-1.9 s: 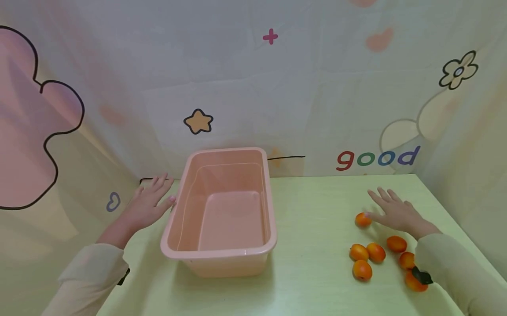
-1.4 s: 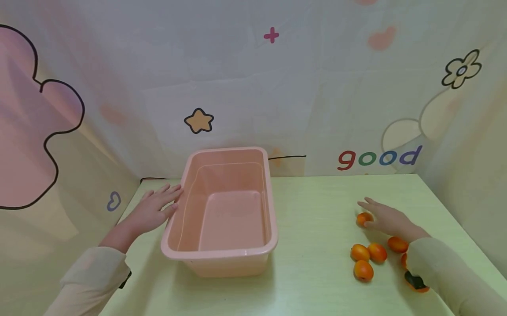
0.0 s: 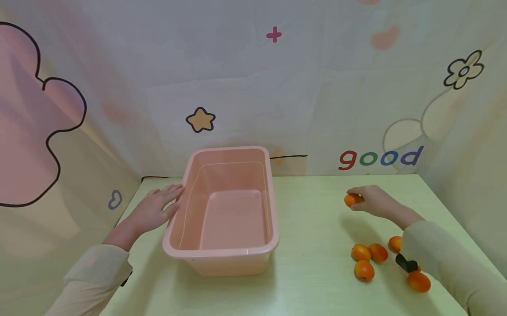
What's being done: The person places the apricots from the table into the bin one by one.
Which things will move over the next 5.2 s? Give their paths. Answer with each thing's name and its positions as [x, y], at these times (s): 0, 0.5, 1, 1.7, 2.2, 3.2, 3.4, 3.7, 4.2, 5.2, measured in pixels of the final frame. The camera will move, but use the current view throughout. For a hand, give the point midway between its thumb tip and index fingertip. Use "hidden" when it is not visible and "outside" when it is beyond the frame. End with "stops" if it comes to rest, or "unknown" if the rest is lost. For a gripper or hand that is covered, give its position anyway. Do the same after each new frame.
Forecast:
orange apricot: [353, 200] [336, 184] [316, 176] [269, 186] [247, 201] [239, 231] [240, 231] [243, 248] hidden hidden
right hand: [344, 198] [329, 185] [312, 177] [268, 187] [247, 201] [242, 228] [242, 229] [239, 215] [286, 183] [341, 229]

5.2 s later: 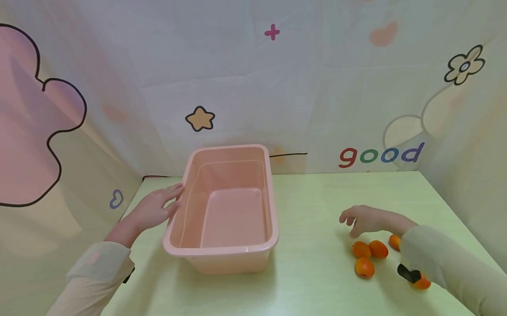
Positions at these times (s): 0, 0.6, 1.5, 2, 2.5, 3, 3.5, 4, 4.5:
orange apricot: [361, 250] [361, 250] [350, 226] [340, 206] [319, 183] [289, 174] [256, 175] [235, 181] [222, 193]
right hand: [341, 227] [350, 240] [342, 222] [334, 204] [316, 183] [294, 174] [262, 173] [237, 184] [225, 195]

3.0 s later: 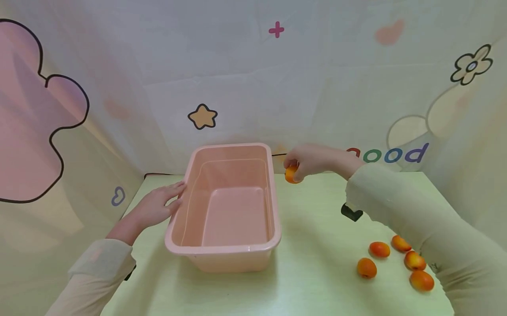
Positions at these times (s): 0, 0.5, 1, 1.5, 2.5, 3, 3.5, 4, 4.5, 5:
orange apricot: [293, 174] [260, 175] [238, 180] [224, 192] [228, 216] [229, 228] stops
right hand: [297, 174] [265, 173] [240, 183] [228, 194] [237, 206] [228, 212] [230, 197] [268, 182] [303, 190] [329, 207]

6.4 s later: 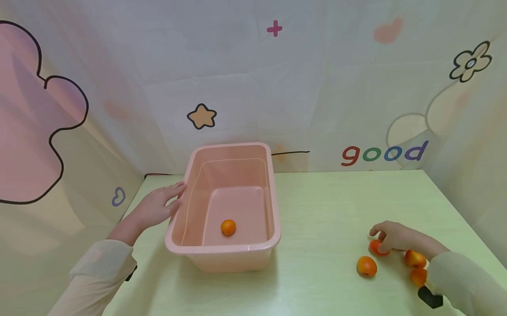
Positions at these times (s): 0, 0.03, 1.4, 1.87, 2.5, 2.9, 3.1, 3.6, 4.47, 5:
red-orange apricot: [379, 248] [379, 248] [357, 204] [340, 187] [306, 170] [281, 165] [271, 165] [246, 167] [219, 185] [219, 210]
right hand: [369, 238] [369, 238] [348, 200] [333, 185] [304, 170] [282, 165] [273, 165] [250, 169] [221, 186] [223, 208]

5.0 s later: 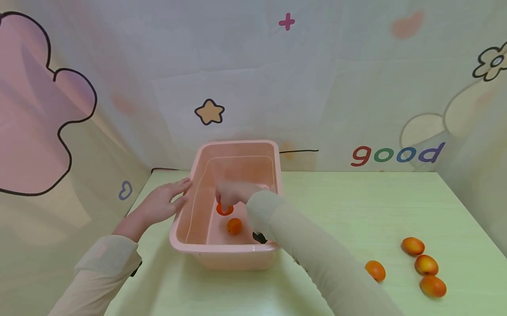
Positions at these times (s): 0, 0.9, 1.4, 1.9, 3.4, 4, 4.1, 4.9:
red-orange apricot: [225, 209] [223, 229] [211, 244] hidden hidden hidden hidden hidden
right hand: [229, 206] [223, 218] [228, 197] [266, 181] [347, 227] [360, 248] [361, 250] [364, 259]

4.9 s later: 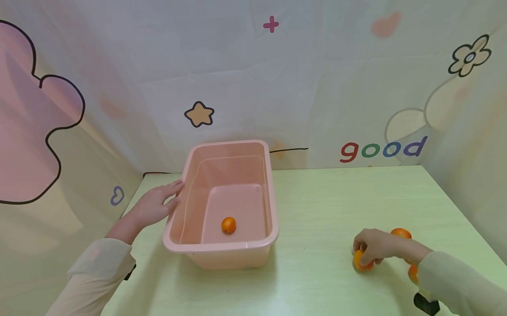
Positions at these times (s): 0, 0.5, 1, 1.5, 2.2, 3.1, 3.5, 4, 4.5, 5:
orange apricot: [363, 260] [356, 240] [344, 220] [331, 201] [306, 180] [264, 171] [250, 172] [233, 176] [222, 189] [225, 197]
right hand: [354, 252] [346, 236] [336, 218] [325, 200] [302, 180] [267, 171] [252, 173] [234, 179] [225, 190] [226, 199]

